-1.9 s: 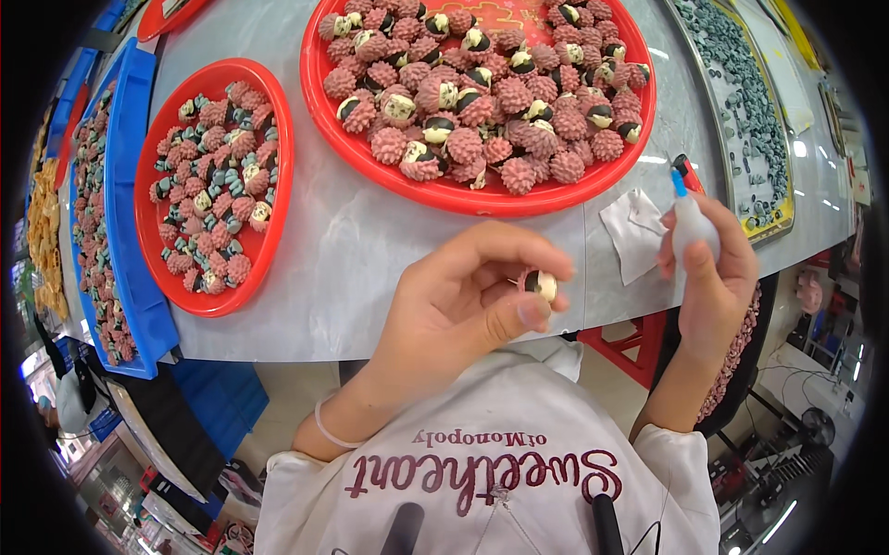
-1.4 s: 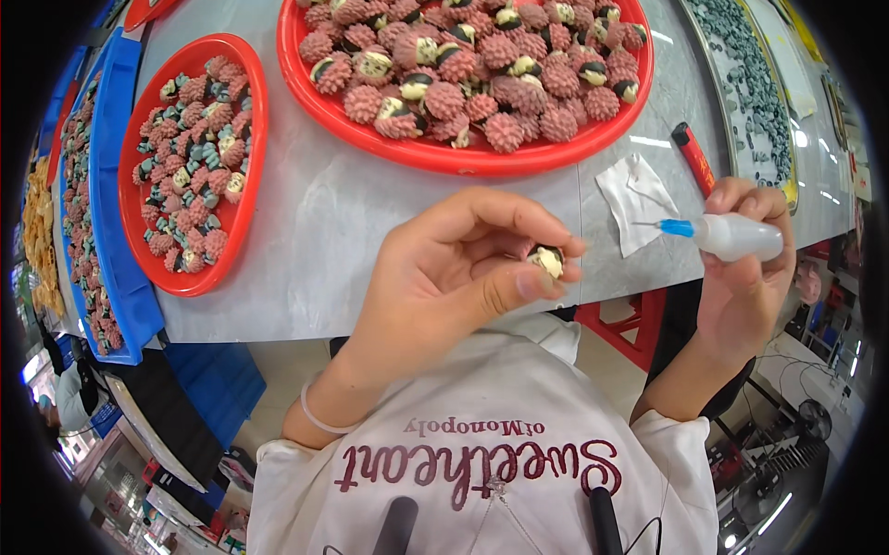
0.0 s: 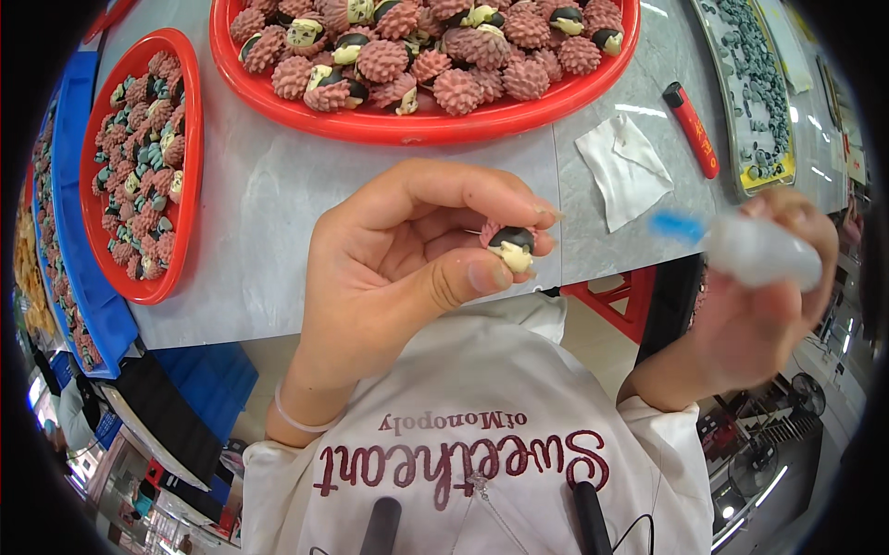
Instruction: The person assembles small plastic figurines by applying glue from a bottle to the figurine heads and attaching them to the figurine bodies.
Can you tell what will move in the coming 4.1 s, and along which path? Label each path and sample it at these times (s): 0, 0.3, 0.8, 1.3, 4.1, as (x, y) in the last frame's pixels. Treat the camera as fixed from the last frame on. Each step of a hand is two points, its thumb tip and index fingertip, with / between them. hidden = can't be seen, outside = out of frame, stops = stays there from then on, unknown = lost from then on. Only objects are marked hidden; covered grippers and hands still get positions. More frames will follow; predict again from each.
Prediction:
glue bottle with blue needle tip: (757, 251) (682, 130) (693, 100) (673, 106) (673, 106)
left hand: (526, 275)/(505, 199) (511, 274)/(514, 210) (512, 264)/(492, 207) (512, 269)/(498, 210) (520, 272)/(517, 211)
right hand: (784, 328)/(785, 213) (671, 151)/(726, 111) (668, 117)/(696, 81) (775, 116)/(787, 94) (783, 112)/(786, 99)

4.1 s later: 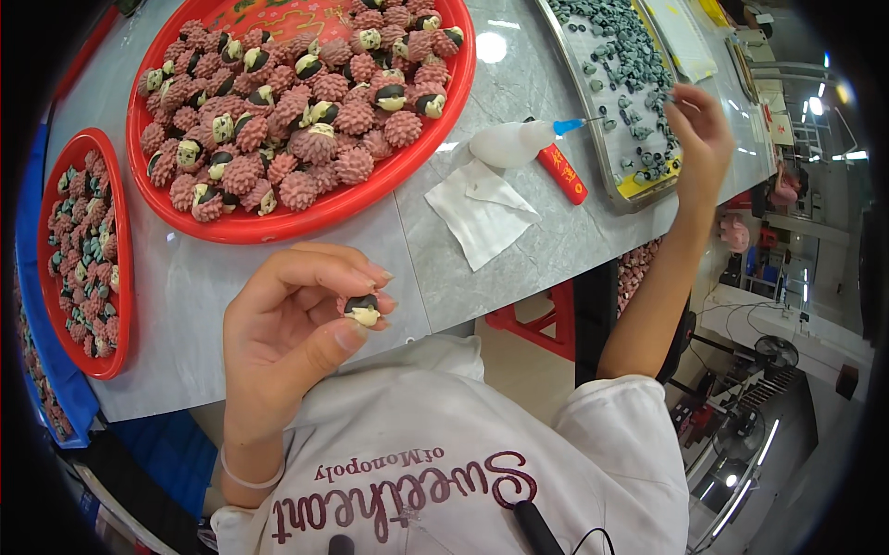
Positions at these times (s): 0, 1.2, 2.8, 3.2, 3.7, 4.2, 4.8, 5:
glue bottle with blue needle tip: (511, 144) (511, 144) (511, 144) (590, 184) (495, 276) (464, 294) (522, 331) (610, 208)
pink-haired figurine head: (361, 309) (345, 330) hidden hidden hidden hidden hidden hidden
pink-haired figurine head: hidden hidden (191, 160) (319, 320) (301, 326) (313, 319) (309, 327) (319, 319)
left hand: (363, 331)/(356, 281) (335, 357)/(333, 283) (214, 188)/(217, 153) (333, 356)/(329, 306) (290, 350)/(304, 273) (317, 349)/(317, 271) (312, 361)/(310, 288) (318, 347)/(319, 281)
right hand: (668, 107)/(670, 93) (390, 350)/(419, 294) (539, 165)/(555, 125) (606, 189)/(605, 137) (600, 332)/(550, 180) (513, 338)/(537, 187) (547, 445)/(561, 287) (637, 239)/(634, 185)

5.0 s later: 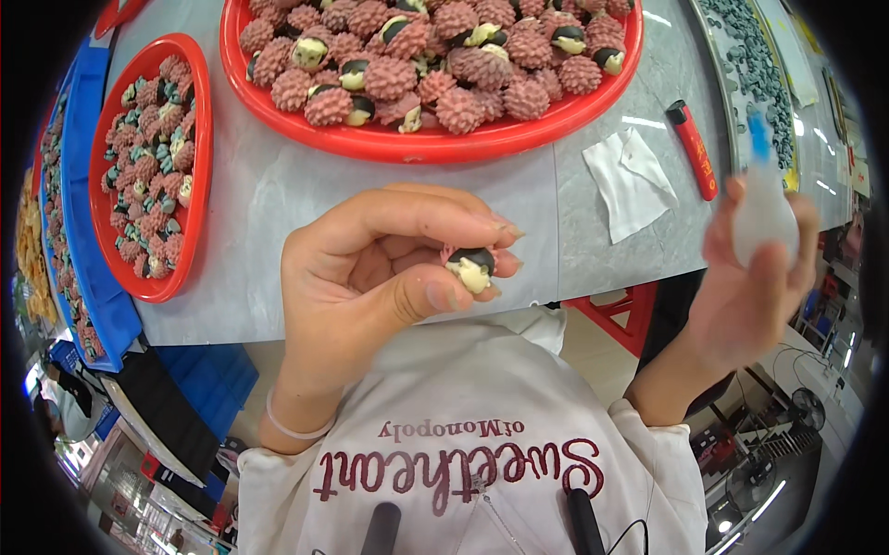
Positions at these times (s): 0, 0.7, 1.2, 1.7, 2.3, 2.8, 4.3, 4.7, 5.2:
glue bottle with blue needle tip: (764, 219) (626, 157) (626, 157) (626, 157) (626, 157) (626, 157) (626, 157) (621, 154) (663, 134)
pink-haired figurine head: (469, 268) (437, 262) (444, 260) (445, 268) (540, 323) (536, 315) hidden hidden hidden
gray-blue figurine body: hidden hidden hidden (779, 203) (614, 313) (585, 316) hidden hidden hidden
left hand: (474, 302)/(466, 223) (428, 284)/(421, 217) (436, 283)/(430, 221) (432, 290)/(434, 222) (541, 363)/(509, 256) (527, 386)/(512, 265) (152, 157)/(131, 87) (307, 80)/(315, 55) (316, 48)/(350, 27)
right hand: (776, 256)/(773, 201) (698, 135)/(720, 83) (764, 172)/(765, 159) (789, 212)/(787, 178) (625, 368)/(661, 272) (562, 360)/(630, 316) (688, 220)/(667, 185) (655, 205)/(632, 168) (677, 148)/(670, 118)

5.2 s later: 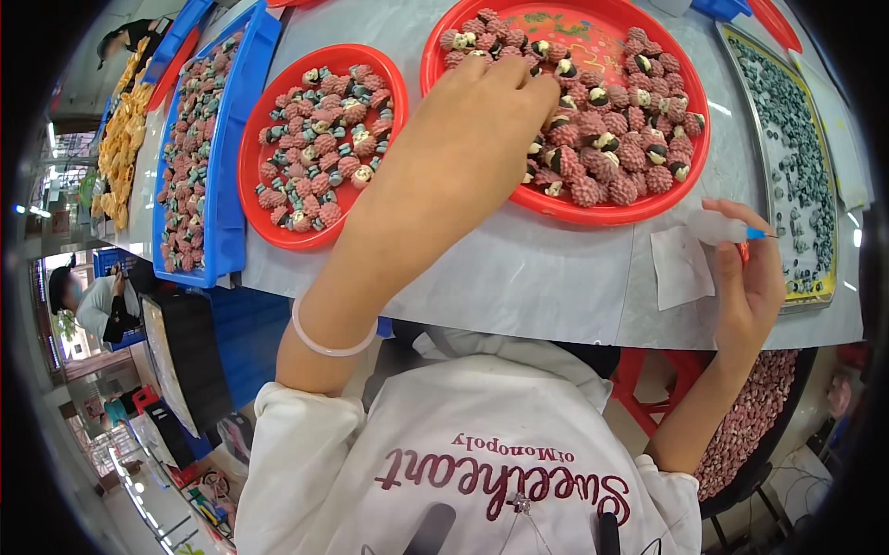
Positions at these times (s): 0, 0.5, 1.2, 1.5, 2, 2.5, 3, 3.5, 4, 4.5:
glue bottle with blue needle tip: (715, 228) (737, 255) (769, 299) (766, 293) (741, 291) (727, 296) (711, 342) (776, 280) (711, 195) (713, 197)
pink-haired figurine head: hidden hidden (583, 276) (575, 274) (586, 291) (577, 277) (582, 277) (580, 272) (558, 276) (570, 283)
left hand: (504, 113)/(528, 106) (512, 125)/(513, 119) (584, 306)/(594, 259) (575, 303)/(582, 256) (574, 323)/(581, 276) (576, 283)/(583, 241) (582, 286)/(591, 247) (583, 278)/(584, 244) (551, 275)/(551, 246) (567, 282)/(562, 254)
right hand: (723, 239)/(722, 216) (759, 266)/(757, 226) (775, 324)/(777, 260) (772, 325)/(781, 249) (789, 311)/(763, 243) (782, 318)/(755, 247) (741, 409)/(770, 305) (795, 313)/(795, 257) (716, 220)/(734, 192) (819, 249)/(823, 240)

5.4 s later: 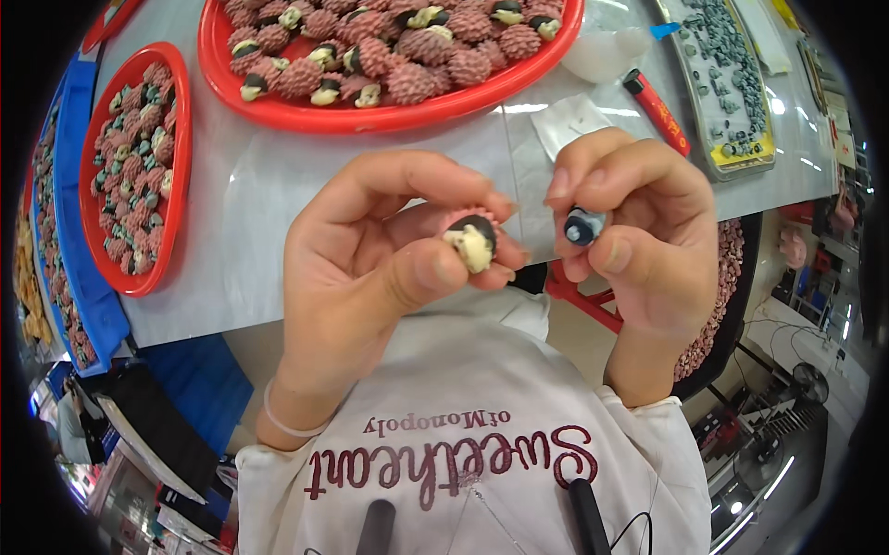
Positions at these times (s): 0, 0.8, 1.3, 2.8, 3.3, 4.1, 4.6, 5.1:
glue bottle with blue needle tip: (606, 54) (606, 54) (606, 54) (694, 188) (664, 170) (729, 135) (627, 52) (626, 54)
gray-blue figurine body: (583, 226) (510, 251) hidden hidden hidden hidden hidden hidden
left hand: (463, 250)/(456, 177) (467, 311)/(450, 210) (115, 179)/(103, 150) (439, 230)/(452, 167) (432, 222)/(449, 158) (459, 227)/(450, 167) (422, 237)/(409, 187) (438, 234)/(426, 186)
right hand: (613, 251)/(596, 175) (517, 266)/(556, 235) (649, 308)/(648, 178) (734, 244)/(706, 132) (757, 195)/(685, 104) (754, 162)/(732, 118) (604, 79)/(639, 39) (731, 140)/(736, 131)

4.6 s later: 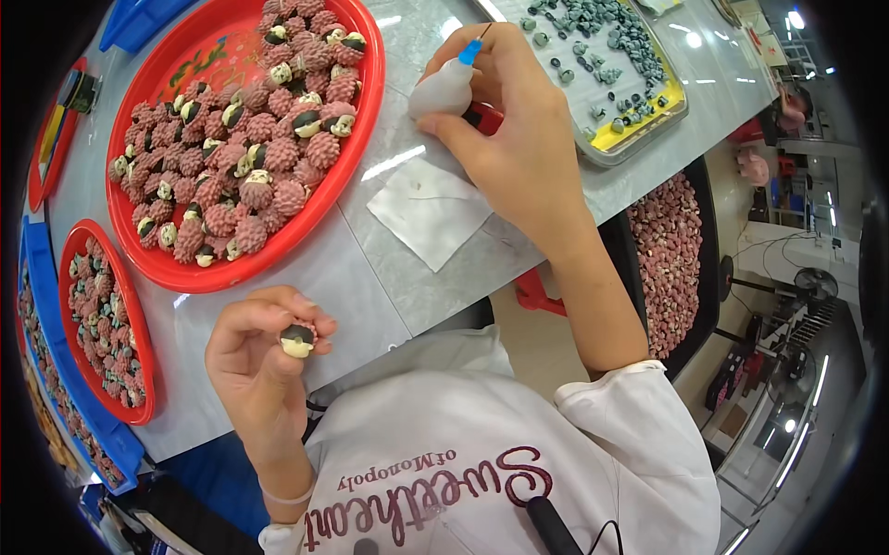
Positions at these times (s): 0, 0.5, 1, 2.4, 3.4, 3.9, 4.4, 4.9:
glue bottle with blue needle tip: (443, 90) (442, 94) (442, 94) (442, 94) (442, 94) (442, 94) (528, 169) (490, 246)
pink-haired figurine head: (297, 339) (304, 338) (295, 342) (277, 342) hidden hidden hidden hidden
gray-blue figurine body: hidden hidden (489, 259) (293, 351) hidden hidden hidden hidden
pink-haired figurine head: hidden hidden hidden hidden hidden (181, 259) (310, 348) (305, 338)
left hand: (288, 360)/(281, 314) (294, 357)/(292, 310) (278, 374)/(280, 294) (288, 390)/(294, 287) (108, 303)/(91, 275) (176, 265)/(169, 235) (299, 370)/(299, 305) (298, 366)/(302, 290)
right hand: (439, 124)/(457, 65) (626, 107)/(629, 95) (527, 305)/(489, 241) (353, 436)/(327, 355) (459, 248)/(448, 217) (541, 117)/(545, 79) (554, 201)/(535, 116) (548, 273)/(512, 128)

